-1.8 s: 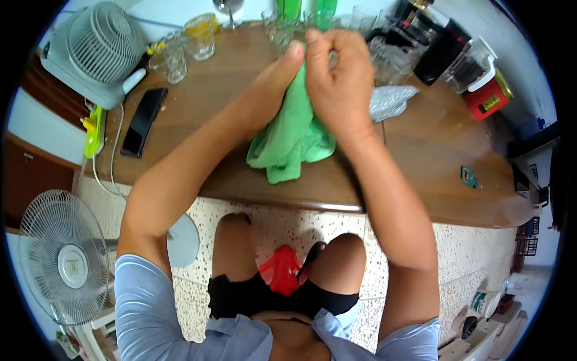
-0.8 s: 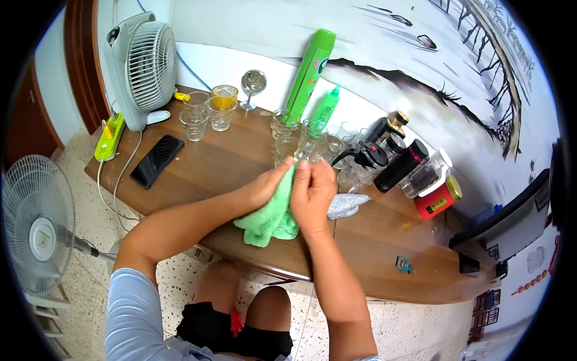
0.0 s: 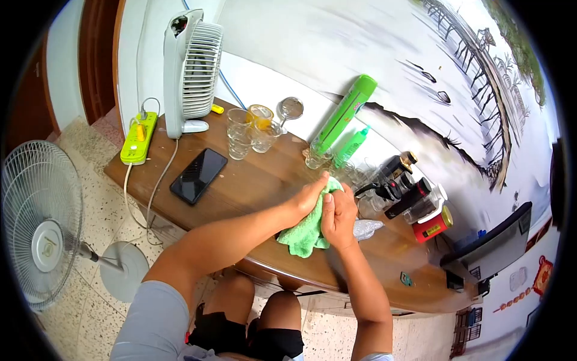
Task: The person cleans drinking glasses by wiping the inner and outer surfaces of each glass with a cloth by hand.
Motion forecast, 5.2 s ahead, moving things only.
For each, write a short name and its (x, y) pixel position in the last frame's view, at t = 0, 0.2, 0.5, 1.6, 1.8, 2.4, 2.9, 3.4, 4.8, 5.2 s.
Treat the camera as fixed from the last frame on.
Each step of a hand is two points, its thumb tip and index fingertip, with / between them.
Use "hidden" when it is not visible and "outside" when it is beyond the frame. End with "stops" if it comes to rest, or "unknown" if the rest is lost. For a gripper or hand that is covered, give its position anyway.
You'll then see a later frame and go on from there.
green cleaning cloth: (307, 226) (310, 226) (312, 232) (318, 234) (313, 234) (304, 212) (306, 228) (304, 218) (307, 230) (305, 222)
clear drinking glass: (333, 192) (333, 186) (341, 195) (346, 200) (338, 194) (327, 199) (336, 195) (331, 199) (341, 197) (333, 203)
left hand: (325, 172)/(336, 190) (326, 173)/(337, 193) (340, 194)/(338, 193) (348, 201)/(341, 199) (339, 188)/(339, 194) (317, 156)/(326, 175) (335, 180)/(325, 182) (324, 166)/(330, 186) (343, 191)/(335, 184) (336, 170)/(336, 180)
right hand: (327, 194)/(329, 207) (341, 179)/(337, 195) (357, 188)/(347, 200) (362, 191)/(350, 202) (345, 193)/(337, 207) (312, 219)/(343, 175) (323, 206)/(351, 175) (319, 212)/(346, 177) (328, 206)/(357, 172) (313, 217)/(344, 177)

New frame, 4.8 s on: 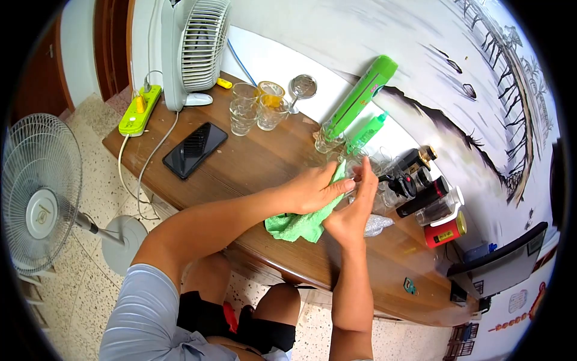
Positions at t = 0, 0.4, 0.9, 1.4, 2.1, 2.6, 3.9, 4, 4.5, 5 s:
green cleaning cloth: (305, 219) (303, 210) (305, 218) (304, 212) (304, 219) (303, 204) (302, 211) (303, 216) (300, 201) (301, 215)
clear drinking glass: (347, 185) (335, 191) (350, 186) (335, 192) (347, 188) (329, 191) (338, 189) (344, 187) (328, 191) (340, 190)
left hand: (350, 178)/(342, 170) (342, 153)/(343, 165) (347, 167)/(345, 178) (343, 159)/(346, 165) (351, 172)/(339, 168) (332, 139)/(343, 160) (337, 152)/(341, 176) (344, 162)/(338, 174) (333, 136)/(345, 169) (346, 161)/(349, 166)
right hand: (331, 194)/(367, 157) (312, 205)/(349, 160) (329, 195)/(375, 159) (322, 205)/(346, 159) (326, 193)/(365, 161) (314, 205)/(347, 157) (325, 197)/(363, 160) (328, 195)/(367, 160) (315, 204)/(354, 159) (325, 197)/(359, 157)

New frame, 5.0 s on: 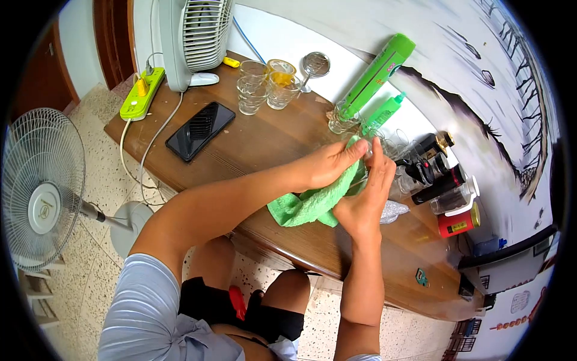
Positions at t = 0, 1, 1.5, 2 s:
green cleaning cloth: (314, 200) (318, 171) (320, 200) (306, 216)
clear drinking glass: (357, 173) (356, 157) (355, 111) (310, 102)
left hand: (364, 142)/(366, 148) (331, 113)/(352, 135) (358, 152)/(353, 165) (346, 184)/(339, 180)
right hand: (341, 181)/(379, 138) (338, 169)/(375, 141) (359, 118)/(386, 99) (304, 99)/(324, 82)

